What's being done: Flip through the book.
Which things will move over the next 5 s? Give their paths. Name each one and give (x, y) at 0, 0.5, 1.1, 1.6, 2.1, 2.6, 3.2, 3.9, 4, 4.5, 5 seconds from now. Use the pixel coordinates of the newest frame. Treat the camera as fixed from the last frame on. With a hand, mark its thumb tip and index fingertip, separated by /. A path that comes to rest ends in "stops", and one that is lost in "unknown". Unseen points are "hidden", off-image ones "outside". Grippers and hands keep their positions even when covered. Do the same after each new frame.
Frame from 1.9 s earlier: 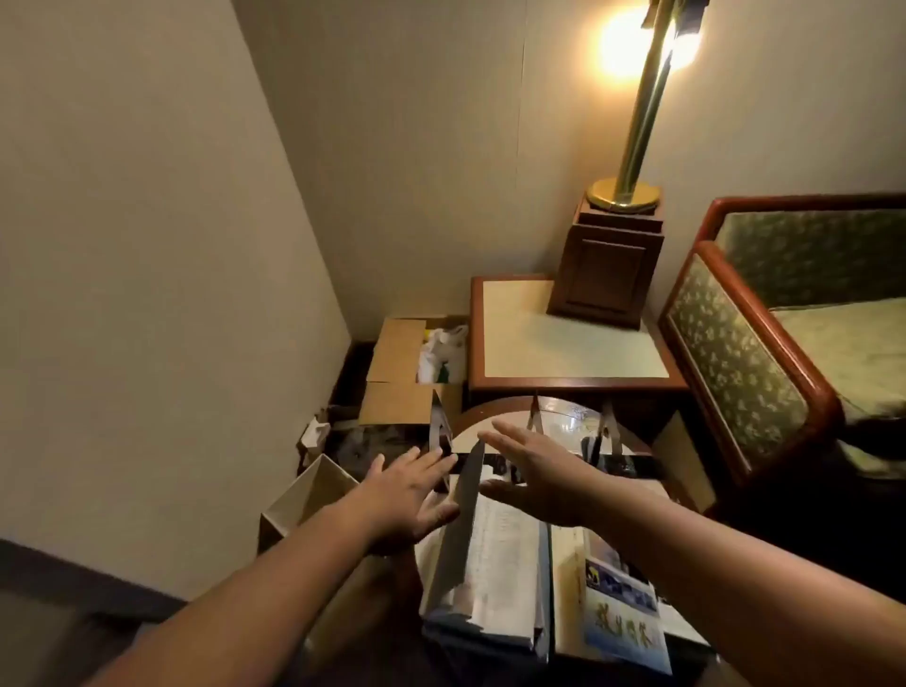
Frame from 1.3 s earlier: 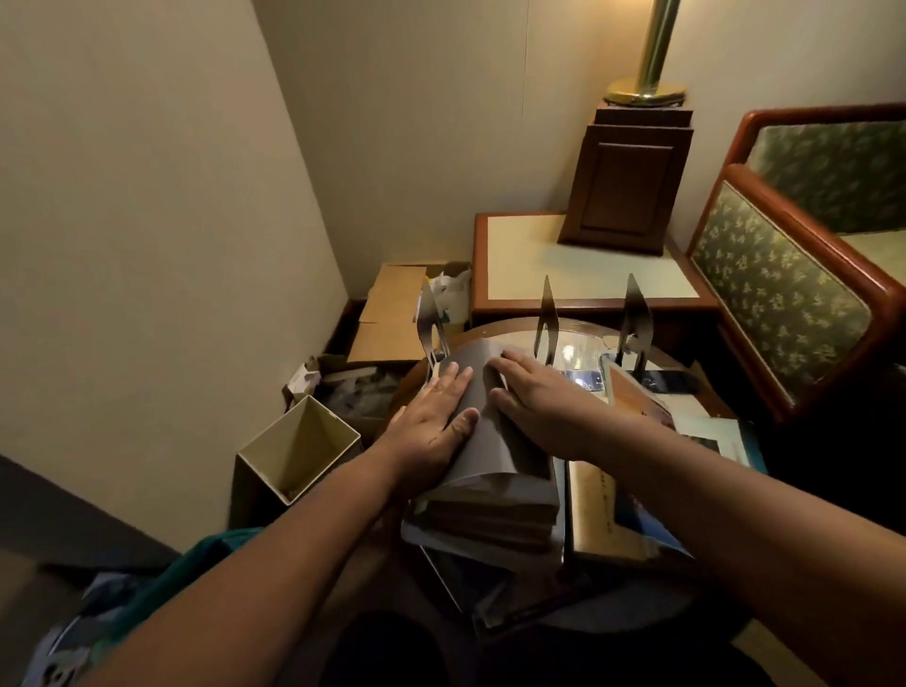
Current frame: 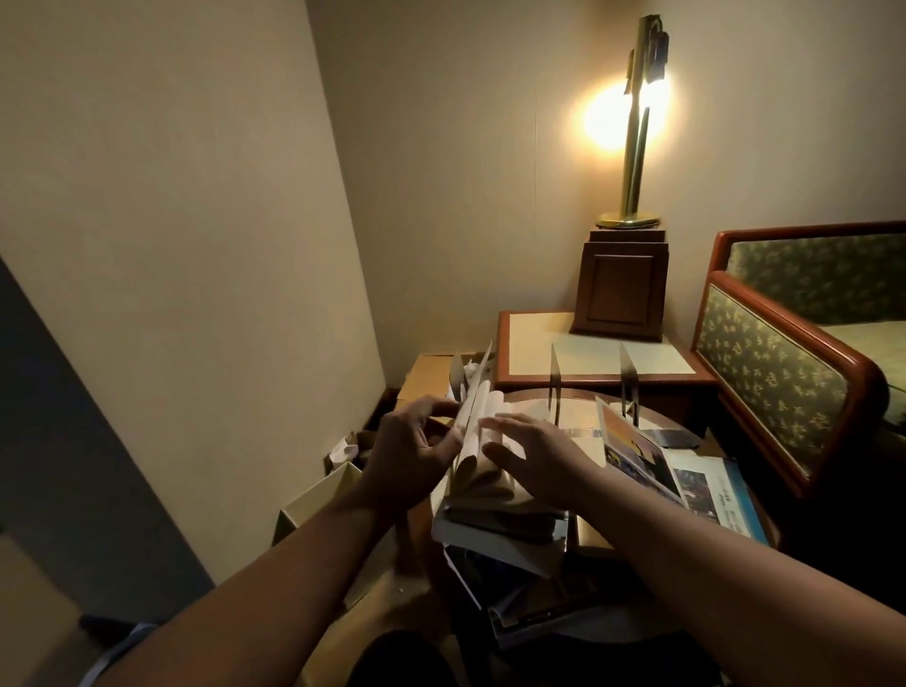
gray paperback book: (484, 446) (464, 443) (483, 455) (490, 457) (492, 457) (497, 456) (506, 452) (516, 446) (513, 448) (517, 449) (520, 453)
left hand: (465, 425)/(464, 404) (410, 434)/(397, 414) (420, 492)/(393, 415) (472, 456)/(467, 448) (474, 470)/(472, 442) (481, 468)/(474, 436) (484, 457)/(502, 452) (528, 454)/(518, 422) (527, 456)/(519, 422) stops
right hand: (486, 447)/(477, 422) (472, 450)/(476, 438) (503, 474)/(497, 444) (504, 473)/(500, 439) (500, 506)/(504, 434) (525, 438)/(534, 397) (567, 464)/(564, 462) (532, 448)/(528, 425) (521, 431)/(524, 413) (535, 461)/(525, 421) (529, 460)/(526, 424)

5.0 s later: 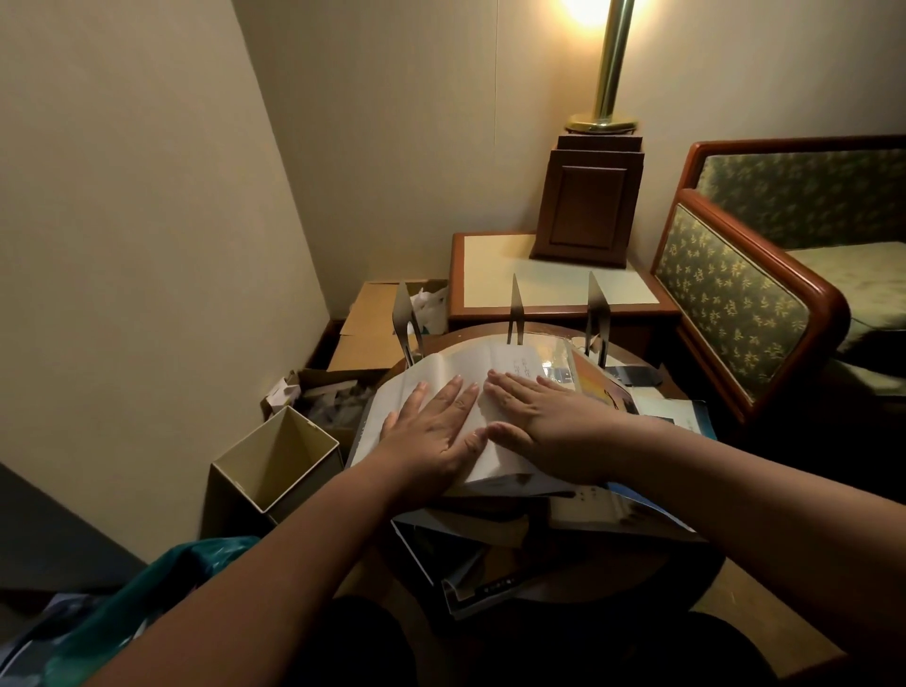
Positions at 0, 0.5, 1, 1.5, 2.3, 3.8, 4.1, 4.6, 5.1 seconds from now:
gray paperback book: (477, 421) (477, 417) (477, 416) (467, 417) (433, 413) (456, 417) (457, 418) (470, 418) (466, 414)
left hand: (484, 428)/(477, 380) (483, 427)/(474, 379) (482, 426)/(473, 376) (479, 411)/(464, 365) (406, 380)/(384, 329) (446, 414)/(434, 373) (450, 422)/(428, 376) (446, 431)/(447, 386) (463, 434)/(484, 379)
right hand: (488, 430)/(484, 378) (478, 362)/(494, 333) (508, 353)/(507, 309) (532, 332)/(515, 314) (437, 421)/(418, 385) (449, 484)/(440, 392) (487, 411)/(472, 347) (542, 416)/(522, 378) (527, 441)/(506, 395)

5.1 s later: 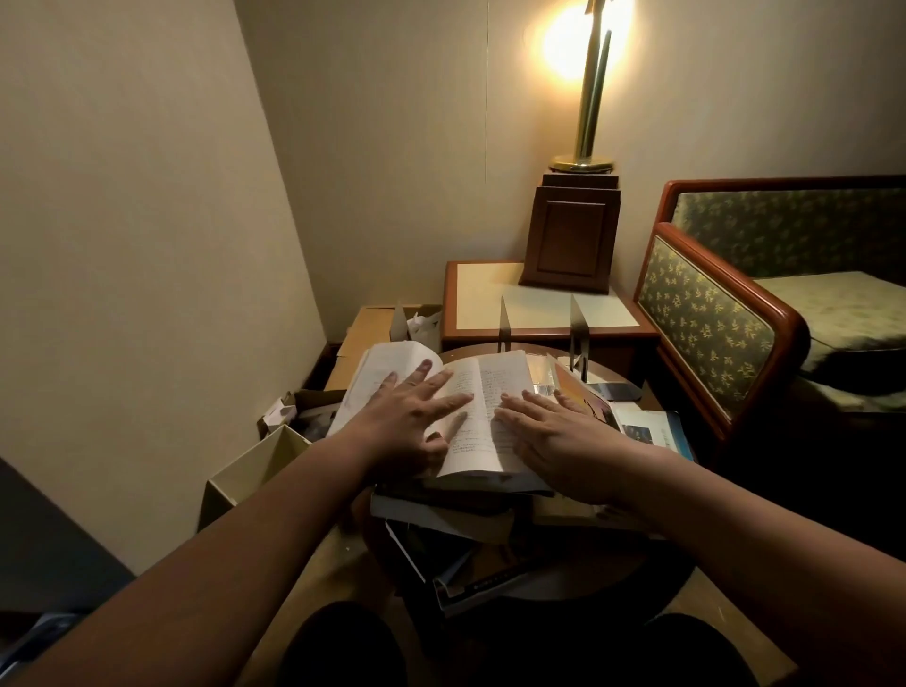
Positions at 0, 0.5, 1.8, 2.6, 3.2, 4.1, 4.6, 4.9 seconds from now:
gray paperback book: (456, 418) (463, 421) (463, 419) (459, 422) (459, 426) (445, 424) (431, 419) (436, 423)
left hand: (453, 437)/(473, 387) (472, 442)/(462, 397) (467, 441)/(461, 397) (466, 440)/(461, 394) (467, 443)/(466, 395) (426, 368)/(412, 333) (421, 423)/(419, 368) (420, 409)/(410, 383)
right hand: (511, 442)/(492, 401) (487, 438)/(481, 395) (487, 452)/(479, 403) (472, 374)/(482, 348) (494, 343)/(499, 318) (441, 389)/(428, 368) (428, 411)/(429, 394) (430, 411)/(419, 400)

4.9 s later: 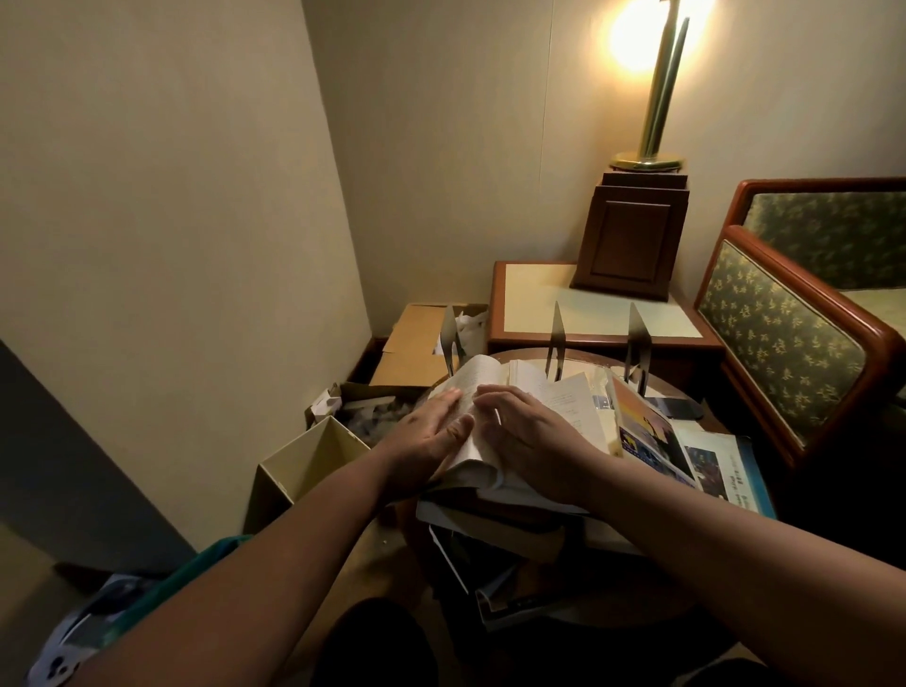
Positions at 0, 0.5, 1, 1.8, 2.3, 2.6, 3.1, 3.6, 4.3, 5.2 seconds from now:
gray paperback book: (488, 432) (492, 439) (505, 439) (500, 436) (511, 438) (515, 435) (515, 438) (517, 443) (521, 437) (511, 442)
left hand: (474, 418)/(462, 388) (464, 430)/(467, 392) (483, 422)/(470, 387) (478, 440)/(467, 384) (508, 439)/(519, 390) (528, 452)/(518, 404) (527, 467)/(514, 404) (527, 468)/(509, 402) (528, 472)/(510, 404) (476, 423)/(461, 393)
right hand: (485, 421)/(473, 407) (487, 430)/(485, 397) (559, 429)/(527, 400) (547, 473)/(530, 418) (555, 481)/(539, 429) (554, 481)/(536, 432) (518, 440)/(527, 403) (523, 440)/(534, 390) (530, 476)/(540, 428) (531, 461)/(538, 408)

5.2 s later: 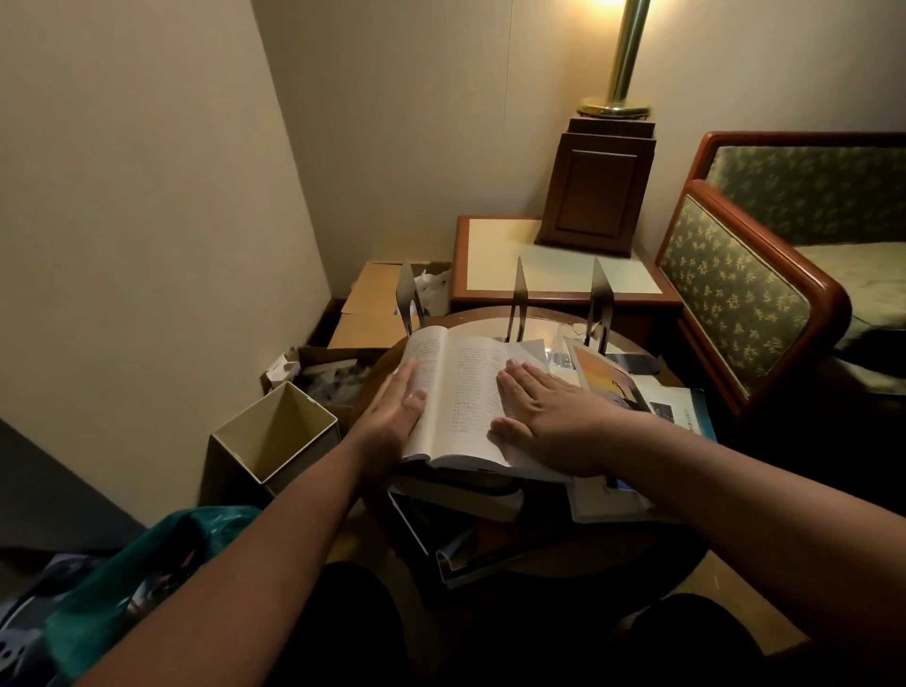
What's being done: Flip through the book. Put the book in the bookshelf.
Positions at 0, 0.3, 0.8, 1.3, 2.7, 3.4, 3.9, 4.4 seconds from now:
gray paperback book: (470, 404) (463, 402) (454, 386) (470, 379) (462, 403) (449, 401) (420, 408) (385, 361)
left hand: (433, 385)/(418, 354) (415, 402)/(398, 385) (413, 388)/(372, 323) (443, 314)/(421, 256) (456, 407)/(434, 361) (437, 360)/(407, 339) (398, 367)/(388, 345) (355, 316)/(338, 266)
right hand: (490, 422)/(498, 367) (492, 422)/(499, 369) (488, 417)/(492, 363) (485, 363)/(477, 313) (463, 419)/(479, 361) (448, 423)/(467, 358) (432, 425)/(435, 357) (429, 385)/(445, 346)

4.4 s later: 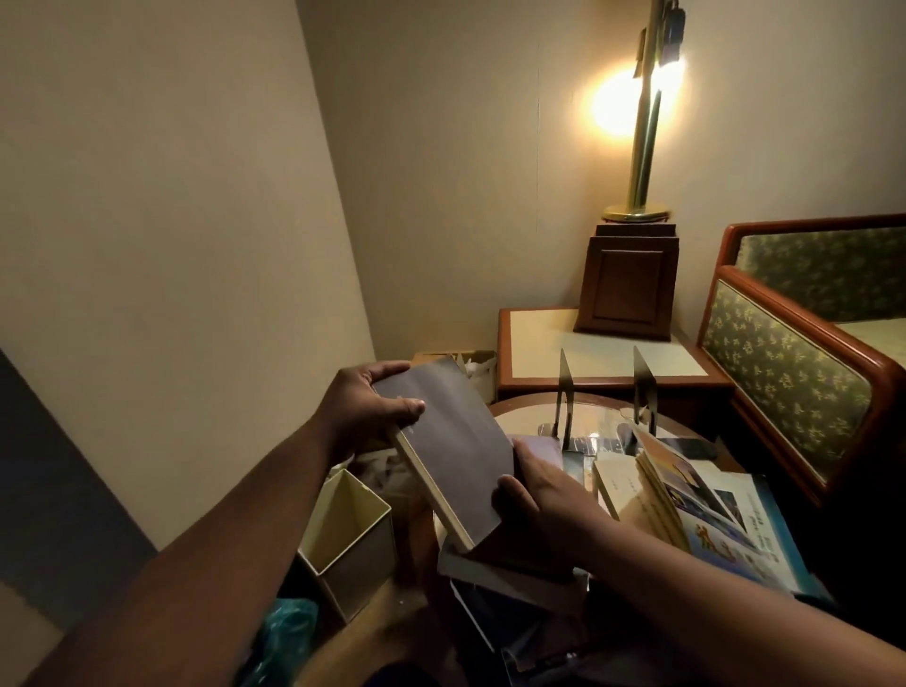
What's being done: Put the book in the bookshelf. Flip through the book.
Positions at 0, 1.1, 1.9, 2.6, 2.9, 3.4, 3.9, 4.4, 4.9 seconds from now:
gray paperback book: (453, 450) (485, 367) (482, 390) (469, 390) (471, 388) (488, 381) (502, 388) stops
orange and blue illustrated book: (701, 510) (701, 510) (701, 510) (701, 510) (701, 510) (701, 510) (701, 510) (689, 506) (678, 528)
left hand: (425, 411)/(410, 369) (469, 351)/(462, 313) (472, 390)/(461, 358) (475, 405)/(466, 342) (473, 404)/(468, 343) (488, 396)/(484, 347) (564, 467)/(548, 421) (565, 467)/(556, 431) (562, 468)/(552, 432)
right hand: (493, 473)/(501, 436) (503, 489)/(494, 455) (492, 411)/(495, 417) (461, 364)/(472, 398) (467, 366)/(475, 399) (482, 393)/(490, 399) (590, 392)/(576, 388) (671, 468)/(685, 456) (648, 489)/(686, 479)

